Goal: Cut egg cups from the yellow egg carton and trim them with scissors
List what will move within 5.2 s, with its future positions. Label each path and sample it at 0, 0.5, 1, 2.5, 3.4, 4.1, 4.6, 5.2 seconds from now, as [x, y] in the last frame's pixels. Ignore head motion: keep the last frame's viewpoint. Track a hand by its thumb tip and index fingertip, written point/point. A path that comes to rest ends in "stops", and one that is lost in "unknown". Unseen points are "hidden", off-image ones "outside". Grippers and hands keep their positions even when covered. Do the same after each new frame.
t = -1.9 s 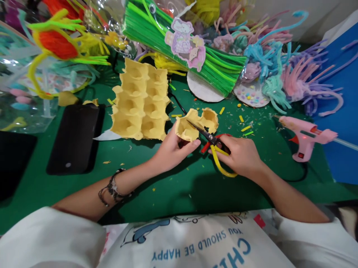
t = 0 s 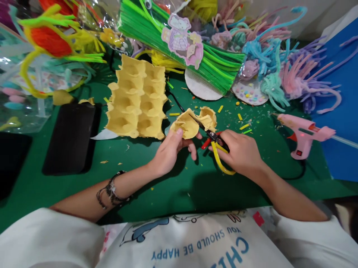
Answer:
scissors with yellow and red handles: [215, 140] [211, 143] [214, 143] [214, 142] [217, 143] [219, 140] [221, 140] [218, 148]
yellow egg carton cup: [185, 126] [185, 129] [184, 133] [185, 131] [186, 132] [183, 126] [182, 126] [189, 136]
right hand: [208, 146]/[218, 142] [205, 148]/[215, 140] [210, 148]/[218, 143] [209, 147]/[218, 145] [209, 147]/[222, 149] [212, 146]/[230, 152] [208, 155]/[221, 143] [207, 162]/[220, 148]

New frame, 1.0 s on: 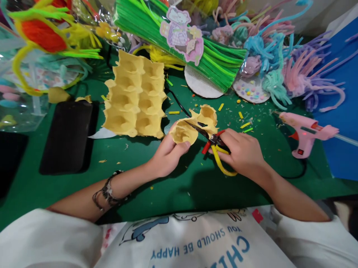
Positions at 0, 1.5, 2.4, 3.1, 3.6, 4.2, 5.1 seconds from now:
scissors with yellow and red handles: [214, 142] [215, 141] [217, 142] [220, 139] [221, 139] [219, 147] [218, 147]
yellow egg carton cup: [184, 132] [184, 130] [185, 131] [183, 125] [182, 124] [189, 135] [194, 144]
left hand: [194, 140]/[186, 142] [197, 138]/[187, 132] [198, 140]/[188, 136] [180, 123]/[179, 145] [177, 124]/[181, 144] [191, 145]/[188, 148] [196, 154]/[199, 151]
right hand: [211, 147]/[219, 142] [210, 146]/[218, 144] [210, 146]/[223, 148] [213, 145]/[230, 151] [208, 155]/[221, 141] [208, 162]/[220, 147] [209, 156]/[219, 144]

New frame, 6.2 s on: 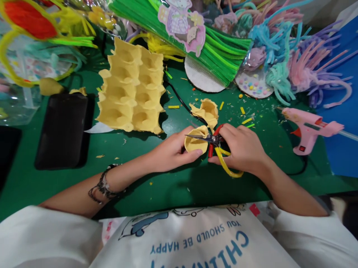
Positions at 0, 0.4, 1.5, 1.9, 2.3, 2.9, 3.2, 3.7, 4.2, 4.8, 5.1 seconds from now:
scissors with yellow and red handles: [216, 143] [218, 142] [220, 137] [218, 142] [217, 144] [223, 140] [225, 136] stops
yellow egg carton cup: [196, 141] [193, 139] [192, 134] [189, 140] [190, 142] [189, 137] [183, 133] [197, 124] [201, 131] [200, 129] [197, 128]
left hand: [203, 151]/[201, 144] [203, 144]/[195, 143] [198, 132]/[198, 132] [186, 137]/[199, 138] [188, 143]/[200, 140] [182, 127]/[195, 136] [175, 108]/[195, 126] [191, 122]/[197, 122] [199, 142]/[198, 122] [196, 140]/[200, 123] [194, 138]/[197, 121]
right hand: [205, 157]/[218, 139] [208, 156]/[226, 150] [208, 145]/[226, 146] [204, 159]/[215, 142] [204, 162]/[216, 143] [211, 152]/[225, 147] [209, 150]/[220, 135] [211, 147]/[223, 132] [211, 146]/[226, 131] [218, 142]/[228, 134] [213, 147]/[226, 130]

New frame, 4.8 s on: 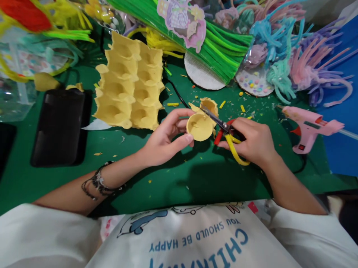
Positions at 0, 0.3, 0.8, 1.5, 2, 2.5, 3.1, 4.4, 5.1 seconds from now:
scissors with yellow and red handles: [227, 132] [224, 132] [224, 134] [224, 135] [222, 138] [221, 138] [220, 140] [223, 134] [224, 132]
yellow egg carton cup: [200, 127] [196, 125] [196, 128] [193, 125] [199, 132] [196, 130] [198, 137] [196, 125] [193, 122]
left hand: [195, 137]/[200, 120] [193, 135]/[196, 118] [197, 140]/[194, 121] [185, 130]/[192, 122] [192, 137]/[197, 129] [189, 132]/[193, 128] [193, 137]/[198, 136] [195, 137]/[200, 115] [192, 135]/[202, 111]
right hand: [217, 140]/[227, 132] [213, 145]/[226, 128] [217, 140]/[228, 131] [217, 140]/[227, 137] [212, 146]/[221, 138] [215, 145]/[224, 141] [211, 149]/[224, 144] [214, 141]/[224, 136] [212, 141]/[225, 138]

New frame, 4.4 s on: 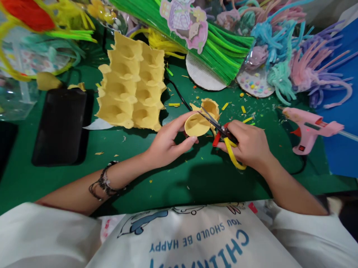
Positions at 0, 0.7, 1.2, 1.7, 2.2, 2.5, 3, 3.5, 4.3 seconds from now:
scissors with yellow and red handles: [224, 134] [225, 133] [223, 134] [231, 131] [221, 136] [221, 136] [222, 134] stops
left hand: [197, 137]/[202, 116] [194, 135]/[204, 112] [194, 140]/[204, 115] [198, 137]/[199, 116] [203, 143]/[191, 121] [204, 146]/[189, 128] [200, 141]/[196, 120] [201, 145]/[197, 125] [198, 140]/[201, 121]

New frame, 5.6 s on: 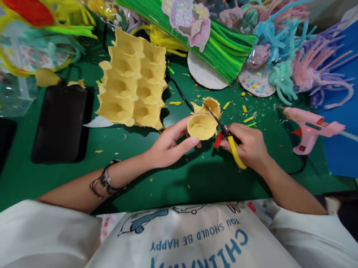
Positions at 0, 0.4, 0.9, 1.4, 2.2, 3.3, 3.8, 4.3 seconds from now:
scissors with yellow and red handles: [227, 134] [229, 133] [218, 138] [217, 141] [216, 142] [219, 139] stops
yellow egg carton cup: [202, 127] [196, 122] [195, 138] [191, 144] hidden [195, 137] [195, 140] [194, 141]
left hand: [198, 138]/[209, 120] [191, 128]/[203, 120] [185, 127]/[196, 146] [187, 127]/[194, 146] unknown
right hand: [218, 139]/[233, 143] [215, 142]/[224, 133] [209, 149]/[218, 138] [208, 153]/[219, 143] [207, 153]/[219, 145] [209, 150]/[222, 143] [208, 154]/[219, 141] [210, 152]/[226, 147]

